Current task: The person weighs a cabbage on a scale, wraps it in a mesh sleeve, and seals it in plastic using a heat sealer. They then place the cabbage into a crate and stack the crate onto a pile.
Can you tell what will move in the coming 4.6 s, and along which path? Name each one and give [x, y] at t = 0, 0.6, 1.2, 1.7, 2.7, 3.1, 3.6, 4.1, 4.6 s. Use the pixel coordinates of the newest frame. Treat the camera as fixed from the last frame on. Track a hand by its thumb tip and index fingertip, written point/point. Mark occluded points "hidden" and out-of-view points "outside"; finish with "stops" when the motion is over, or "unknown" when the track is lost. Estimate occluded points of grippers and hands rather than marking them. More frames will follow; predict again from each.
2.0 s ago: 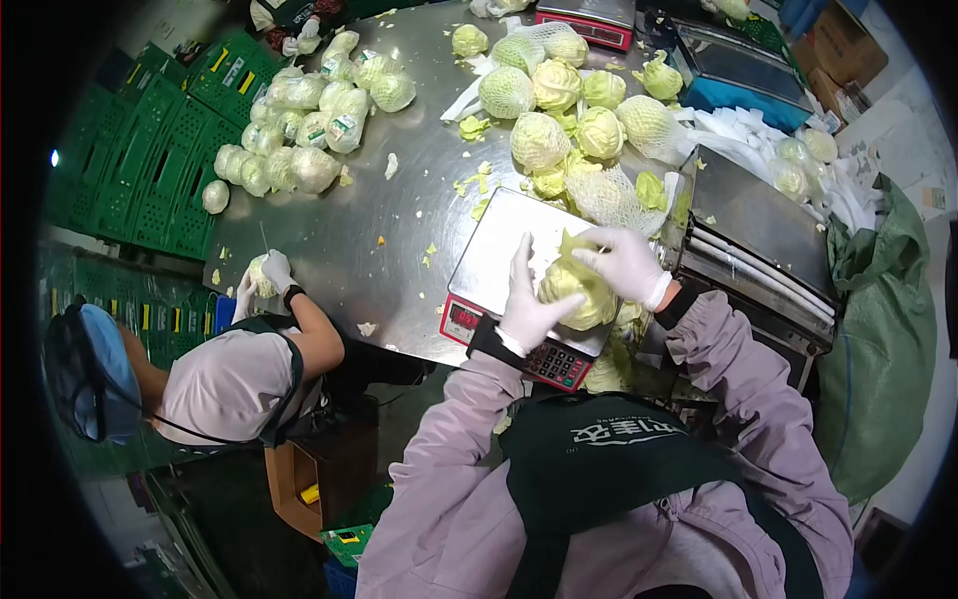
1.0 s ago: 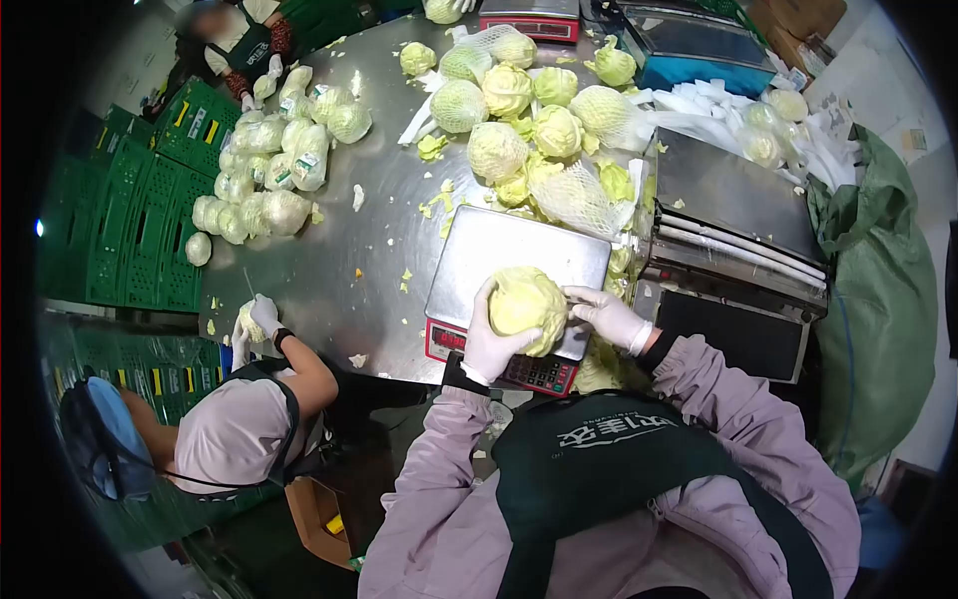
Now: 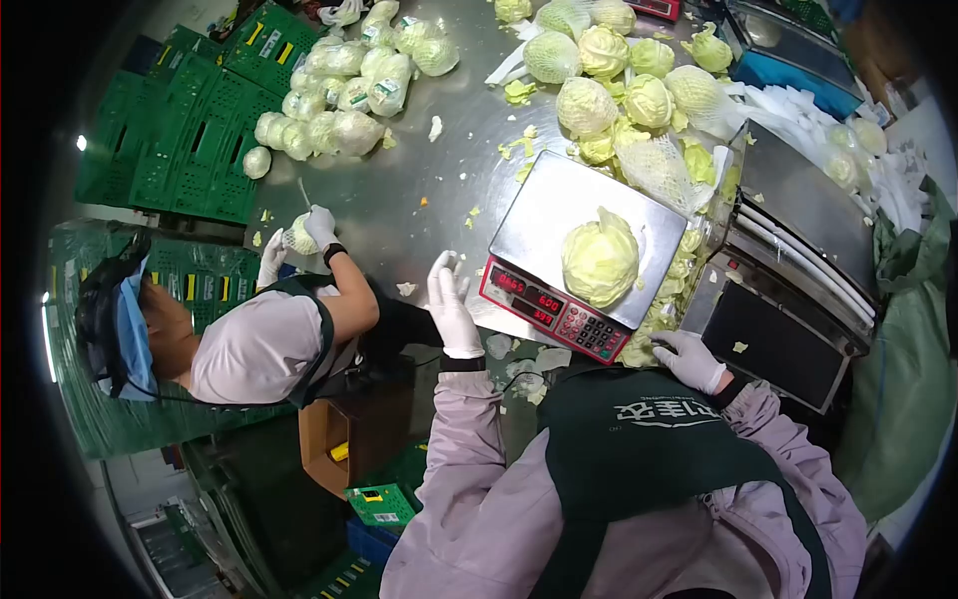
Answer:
pale green cabbage: [600, 259] [598, 261] [800, 291] [813, 345] [669, 278] [698, 286] [716, 327] [701, 290] [695, 297]
left hand: [441, 271]/[446, 253] [572, 261]/[582, 242] [800, 271]/[790, 262] [820, 349]/[803, 295] [626, 274]/[654, 251] [660, 276]/[679, 257] [711, 357]/[697, 268] [674, 280]/[691, 267] [670, 290]/[676, 271]
right hand: [657, 349]/[654, 338] [660, 252]/[647, 236] [851, 291]/[836, 268] [865, 342]/[860, 337] [722, 320]/[735, 248] [755, 314]/[759, 251] [781, 313]/[777, 295] [743, 344]/[755, 303] [768, 302]/[764, 285]

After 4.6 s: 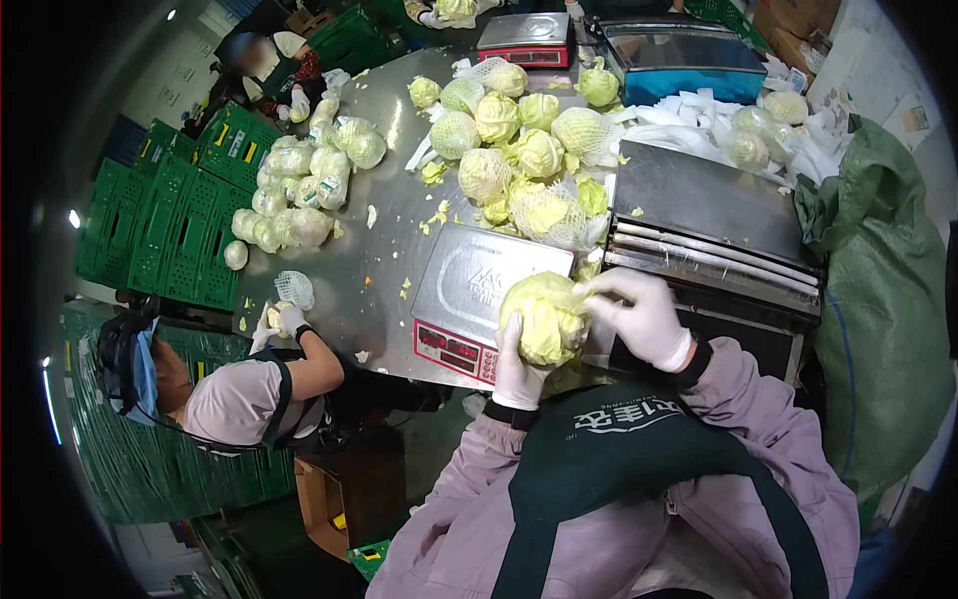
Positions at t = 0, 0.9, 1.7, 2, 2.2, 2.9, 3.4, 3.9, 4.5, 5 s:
pale green cabbage: [543, 317] [526, 322] [515, 317] [528, 319] [523, 321] [510, 313] [522, 312] [513, 309] [511, 335] [516, 345]
left hand: [511, 315]/[537, 300] [506, 322]/[498, 312] [508, 329]/[480, 314] [514, 330]/[488, 316] [514, 326]/[487, 316] [501, 337]/[466, 309] [535, 346]/[472, 303] [476, 345]/[492, 300] [478, 360]/[494, 303] [462, 372]/[500, 311]
right hand: [593, 303]/[585, 289] [557, 313]/[553, 294] [549, 312]/[551, 284] [549, 313]/[547, 291] [548, 306]/[546, 291] [547, 303]/[547, 297] [566, 303]/[552, 282] [570, 300]/[556, 282] [547, 319]/[527, 291] [547, 269]/[531, 241]

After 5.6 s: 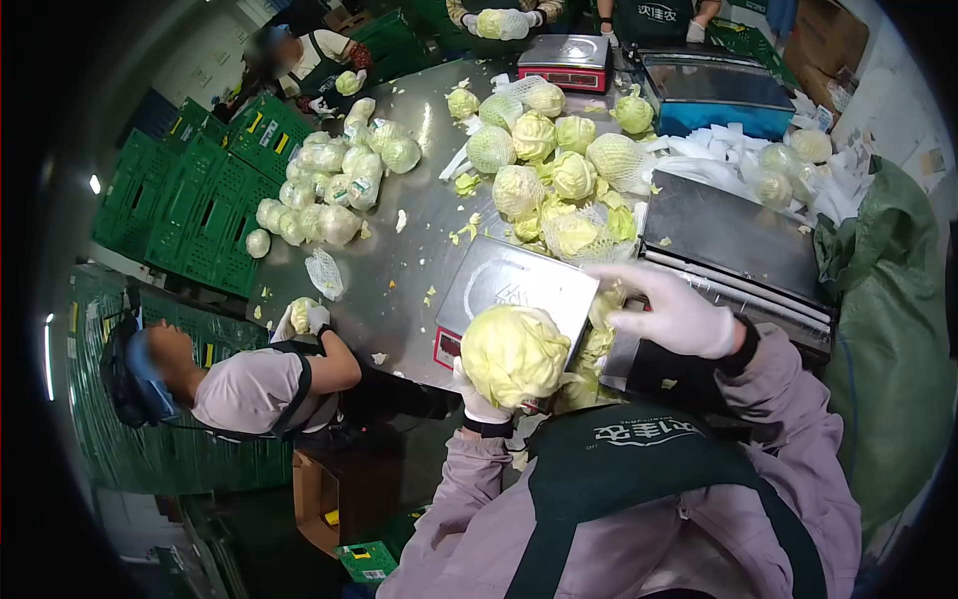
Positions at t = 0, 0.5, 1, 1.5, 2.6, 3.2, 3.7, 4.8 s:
pale green cabbage: [513, 355] [543, 370] [551, 376] [566, 380] [545, 366] [533, 327] [541, 325] [539, 333]
left hand: [453, 361]/[497, 320] [491, 386]/[532, 320] [501, 387]/[545, 323] [511, 383]/[564, 332] [484, 357]/[545, 324] [477, 345]/[515, 299] [490, 351]/[519, 298] [481, 342]/[521, 305]
right hand: [612, 315]/[592, 279] [592, 368]/[586, 345] [603, 375]/[607, 364] [632, 387]/[636, 374] [595, 385]/[592, 370] [576, 353]/[566, 329] [589, 348]/[568, 334] [598, 365]/[576, 338]

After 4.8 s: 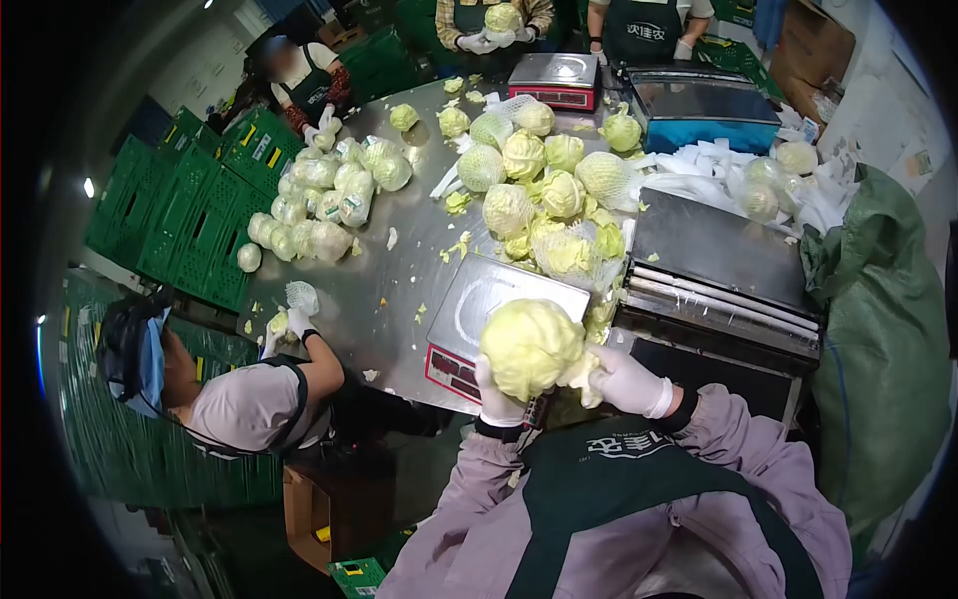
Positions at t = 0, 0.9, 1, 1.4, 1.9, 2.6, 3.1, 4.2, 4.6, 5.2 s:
pale green cabbage: [531, 347] [522, 356] [525, 353] [526, 359] [540, 365] [545, 369] [534, 375] [530, 374] [536, 373] [525, 363]
left hand: [474, 357]/[513, 320] [471, 357]/[521, 328] [472, 356]/[522, 327] [473, 358]/[524, 330] [484, 362]/[534, 334] [489, 361]/[535, 338] [480, 362]/[535, 339] [472, 366]/[529, 337] [476, 367]/[529, 336] [466, 367]/[511, 329]
right hand: [589, 378]/[567, 353] [562, 351]/[559, 328] [564, 343]/[563, 329] [601, 272]/[606, 244] [571, 369]/[570, 332] [588, 376]/[586, 352] [616, 326]/[609, 309] [577, 373]/[573, 353] [585, 369]/[582, 369] [575, 364]/[578, 349]

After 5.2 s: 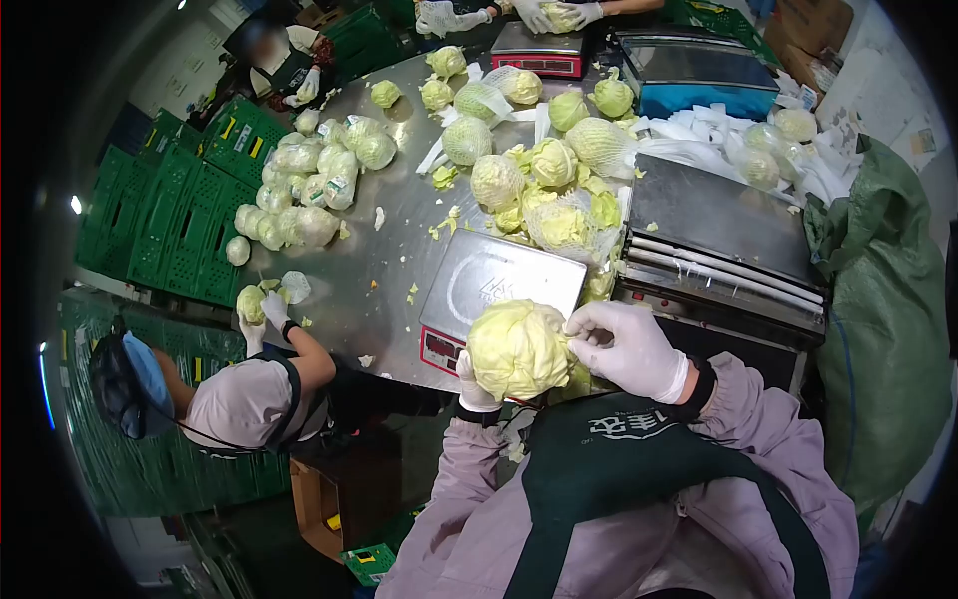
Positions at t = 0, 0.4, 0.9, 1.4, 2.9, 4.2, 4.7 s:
pale green cabbage: [519, 349] [515, 350] [540, 354] [534, 355] [589, 387] stops
left hand: [457, 355]/[504, 310] [452, 347]/[504, 310] [502, 345]/[546, 322] [562, 364]/[561, 332] [549, 435]/[562, 422] [557, 401]/[545, 394] [543, 406]/[535, 404]
right hand: [573, 349]/[576, 333] [595, 327]/[592, 317] [576, 359]/[579, 343] [574, 381]/[568, 366] [597, 398]/[574, 356] [605, 420]/[584, 345] [603, 412]/[589, 343]

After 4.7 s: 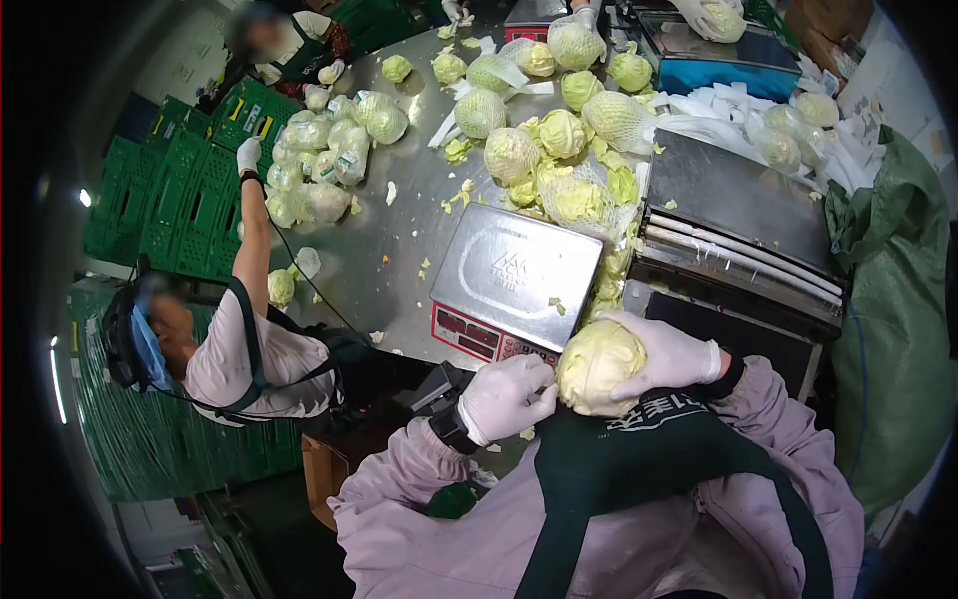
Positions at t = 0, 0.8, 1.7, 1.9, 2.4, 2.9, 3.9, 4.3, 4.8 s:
pale green cabbage: [600, 368] [595, 370] [603, 366] [603, 367] [607, 362] [599, 360] [761, 200] [764, 208] [764, 208]
left hand: [553, 390]/[545, 387] [568, 366]/[547, 365] [499, 321]/[502, 331] [566, 360]/[550, 367] [527, 384]/[516, 390] [554, 340]/[587, 330] [756, 230]/[743, 159] [707, 233]/[728, 199] [712, 254]/[715, 252]
right hand: [615, 399]/[603, 324] [602, 400]/[594, 336] [616, 391]/[607, 317] [614, 394]/[606, 317] [619, 386]/[611, 316] [619, 405]/[608, 304] [776, 220]/[783, 174] [813, 249]/[809, 227] [795, 288]/[788, 281]

